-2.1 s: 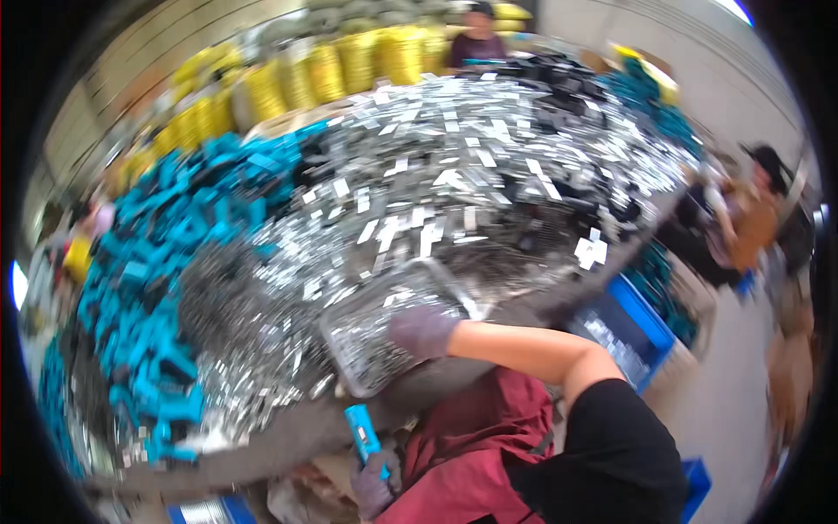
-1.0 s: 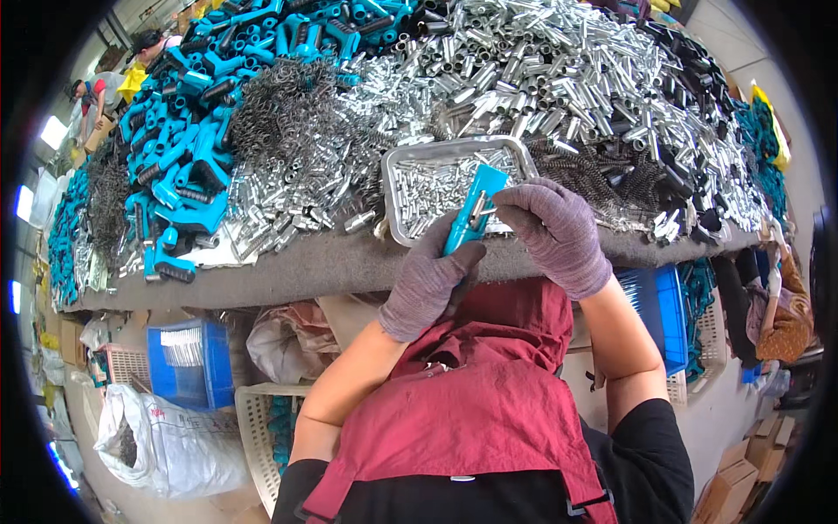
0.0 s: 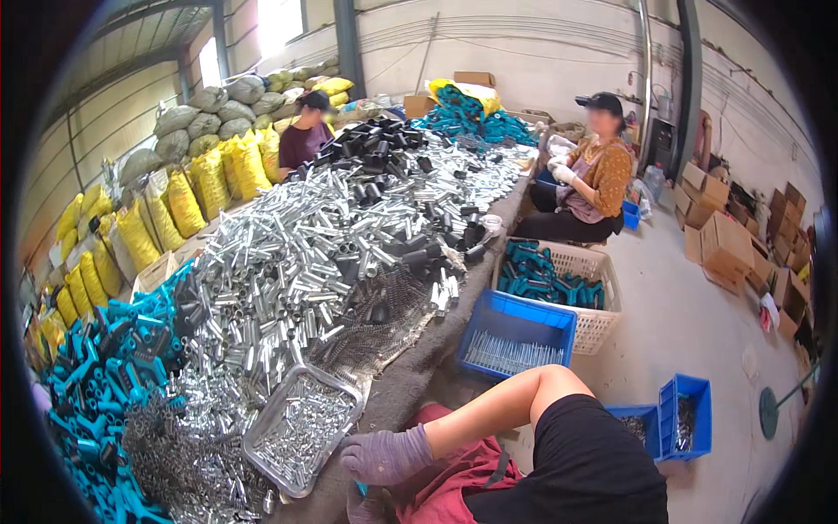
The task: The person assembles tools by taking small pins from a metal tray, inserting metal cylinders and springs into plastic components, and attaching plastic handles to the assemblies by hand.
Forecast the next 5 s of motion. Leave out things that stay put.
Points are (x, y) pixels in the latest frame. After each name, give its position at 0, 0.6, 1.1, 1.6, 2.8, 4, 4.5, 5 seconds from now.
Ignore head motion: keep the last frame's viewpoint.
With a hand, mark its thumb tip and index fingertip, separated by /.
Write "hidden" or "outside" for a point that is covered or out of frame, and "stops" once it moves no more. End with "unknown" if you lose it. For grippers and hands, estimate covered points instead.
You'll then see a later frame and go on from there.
teal tool body with metal tube: (361, 487) hidden hidden (360, 479) (360, 476) (363, 484) (359, 485) (341, 500)
left hand: (376, 468)/(365, 457) (372, 456)/(358, 443) (380, 453)/(367, 438) (385, 496)/(378, 479) (375, 482)/(374, 478) (371, 485)/(380, 484) (367, 485)/(376, 484) (354, 506)/(359, 503)
right hand: (364, 478)/(355, 467) (381, 495)/(370, 484) (387, 492)/(371, 481) (373, 481)/(362, 476) (366, 472)/(356, 466) (356, 473)/(345, 466) (354, 475)/(346, 469) (279, 435)/(275, 432)

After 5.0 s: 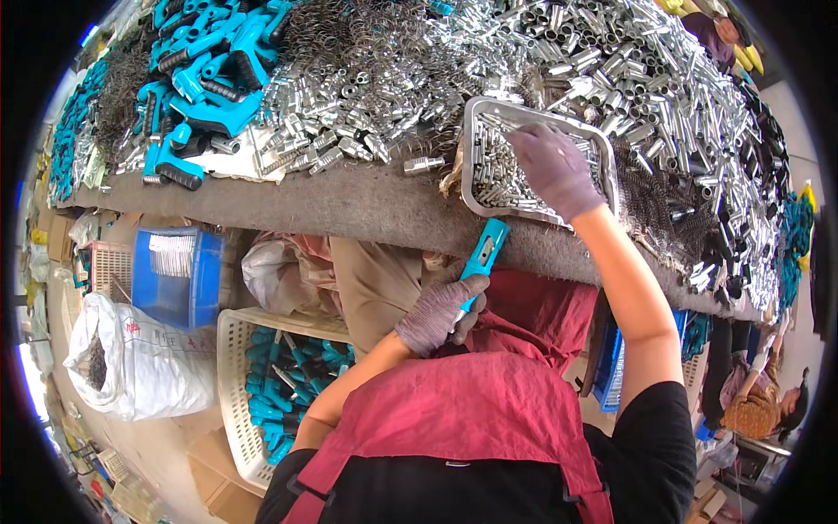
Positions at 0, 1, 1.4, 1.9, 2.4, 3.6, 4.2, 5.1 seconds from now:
teal tool body with metal tube: (481, 259) (480, 257) (480, 256) (479, 255) (478, 247) (482, 257) (483, 258) (494, 288)
left hand: (484, 281)/(483, 281) (485, 284)/(481, 282) (487, 283)/(483, 279) (487, 284)/(485, 275) (485, 276)/(480, 254) (488, 281)/(490, 275) (494, 282)/(491, 274) (495, 321)/(501, 289)
right hand: (519, 148)/(515, 141) (499, 260)/(500, 252) (496, 260)/(499, 251) (499, 258)/(500, 252) (492, 260)/(495, 250) (498, 260)/(501, 249) (503, 268)/(500, 256) (537, 188)/(539, 183)

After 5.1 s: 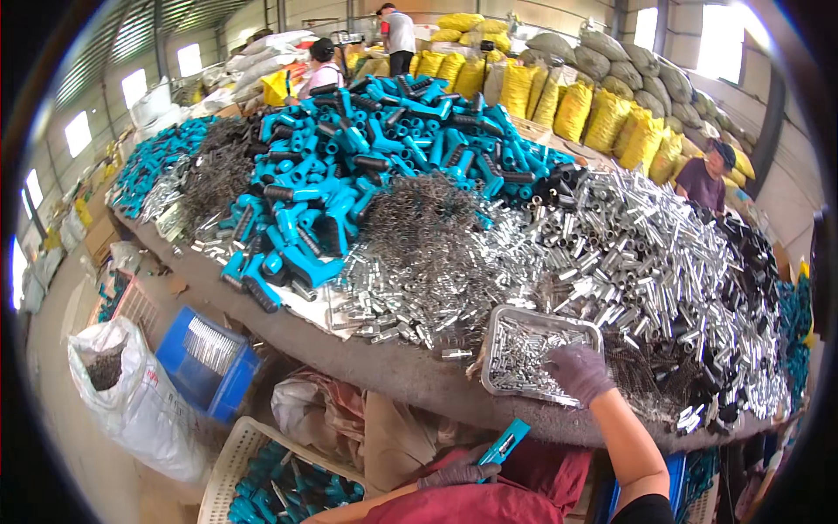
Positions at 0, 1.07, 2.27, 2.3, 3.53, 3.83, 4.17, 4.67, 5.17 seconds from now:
teal tool body with metal tube: (500, 449) (456, 397) (507, 409) (507, 409) (492, 398) (495, 399) (493, 412) (501, 431) (490, 427)
left hand: (497, 472)/(506, 452) (445, 392)/(470, 412) (504, 435)/(507, 417) (504, 435)/(506, 417) (483, 416)/(483, 398) (486, 425)/(482, 400) (495, 434)/(488, 413) (500, 453)/(495, 428) (481, 432)/(491, 444)
right hand: (547, 375)/(550, 371) (497, 396)/(499, 395) (496, 418)/(503, 404) (497, 416)/(505, 403) (500, 406)/(502, 399) (499, 412)/(506, 405) (499, 420)/(506, 414) (509, 431)/(500, 413) (645, 391)/(640, 382)

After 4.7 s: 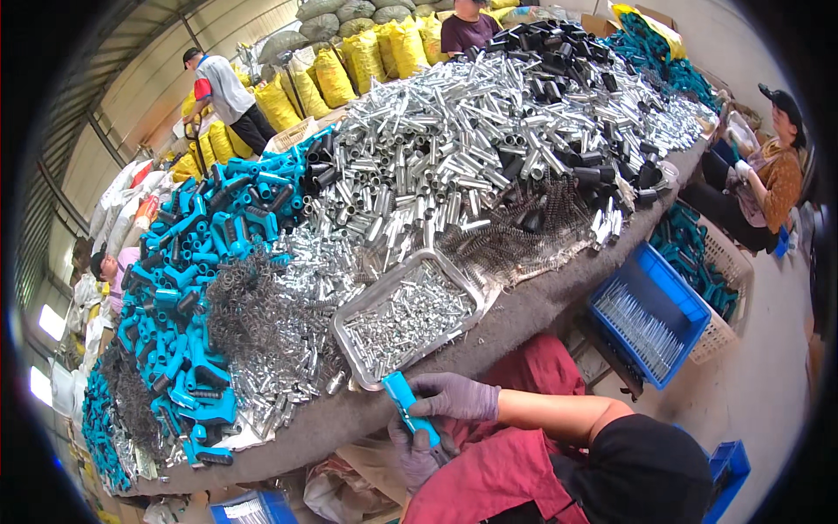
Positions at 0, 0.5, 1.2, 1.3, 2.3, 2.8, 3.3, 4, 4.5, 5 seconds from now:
teal tool body with metal tube: (411, 411) (408, 412) (417, 409) (416, 409) (423, 379) (429, 398) (423, 397) (444, 401) (440, 411) (353, 440)
black ribbed grip sleeve: hidden hidden hidden hidden (429, 317) (429, 360) (425, 366) (444, 373) (439, 380) (341, 419)
left hand: (422, 430)/(411, 410) (402, 423)/(427, 420) (410, 423)/(420, 417) (412, 420)/(423, 416) (401, 388)/(434, 375) (411, 394)/(436, 391) (412, 398)/(430, 371) (432, 402)/(446, 375) (427, 406)/(438, 379) (340, 444)/(349, 417)
right hand: (410, 409)/(402, 397) (513, 251)/(505, 248) (509, 160)/(513, 156) (506, 160)/(508, 154) (445, 325)/(434, 302) (434, 352)/(415, 325) (587, 240)/(614, 236) (584, 185)/(603, 171) (622, 185)/(642, 163) (314, 352)/(298, 343)

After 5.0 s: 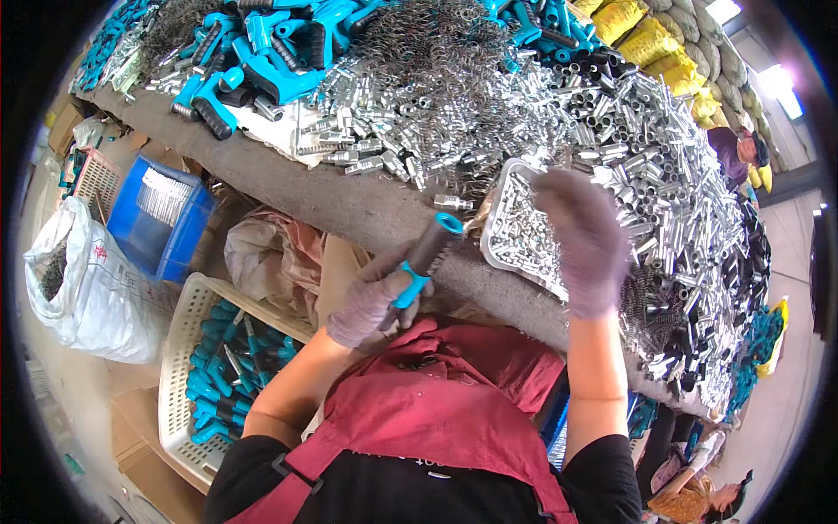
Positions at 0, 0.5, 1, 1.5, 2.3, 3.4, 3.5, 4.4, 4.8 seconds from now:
teal tool body with metal tube: (416, 275) (371, 231) (442, 203) (433, 174) (425, 172) (433, 185) (425, 181) (452, 213) (455, 220)
black ribbed grip sleeve: (433, 246) (375, 203) (467, 197) (450, 157) (444, 150) (447, 173) (437, 169) (474, 211) (484, 216)
dark coil spring: hidden hidden hidden (472, 103) (461, 129) (463, 159) (451, 152) hidden hidden
teal pistol-grip handle: hidden hidden hidden hidden hidden (591, 38) (600, 86) (565, 214) (572, 211)
left hand: (414, 272)/(429, 247) (371, 233)/(380, 207) (460, 221)/(454, 180) (438, 185)/(437, 155) (434, 185)/(417, 150) (439, 194)/(437, 173) (434, 189)/(432, 169) (463, 234)/(465, 200) (468, 232)/(463, 200)
right hand: (564, 206)/(560, 176) (501, 172)/(500, 163) (412, 148)/(401, 136) (474, 104)/(470, 89) (415, 82)/(422, 70) (581, 88)/(581, 34) (606, 127)/(610, 56) (562, 242)/(560, 195) (557, 237)/(566, 197)

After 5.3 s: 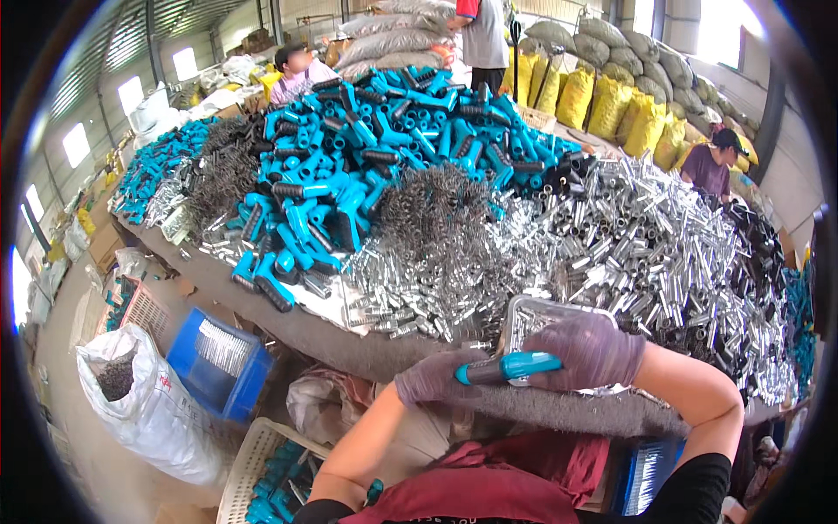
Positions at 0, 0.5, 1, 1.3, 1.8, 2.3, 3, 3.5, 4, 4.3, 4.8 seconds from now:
teal tool body with metal tube: (466, 375) (480, 377) (485, 418) (483, 425) (490, 451) (488, 461) (463, 428) (502, 386) (488, 396) (475, 391) (521, 405)
black ribbed grip sleeve: (486, 372) (506, 371) (503, 388) (503, 396) (515, 431) (509, 456) (484, 426) hidden hidden hidden hidden
teal pistol-grip handle: (537, 363) (561, 357) (549, 340) (549, 354) (569, 400) (568, 425) (546, 429) (489, 424) (494, 429) (483, 428) (504, 438)
left hand: (480, 384)/(483, 359) (482, 388)/(486, 359) (504, 427)/(511, 412) (506, 432)/(507, 418) (498, 453)/(509, 434) (496, 465)/(495, 440) (469, 433)/(474, 394) (511, 393)/(506, 382) (498, 408)/(492, 399) (484, 403)/(481, 389) (537, 406)/(530, 403)
right hand: (539, 380)/(534, 348) (551, 367)/(554, 344) (598, 315)/(563, 319) (591, 334)/(558, 332) (593, 343)/(558, 337) (577, 370)/(547, 359) (557, 456)/(553, 422) (539, 256)/(541, 253) (541, 258)/(541, 248) (544, 229)/(541, 232) (568, 401)/(573, 374)

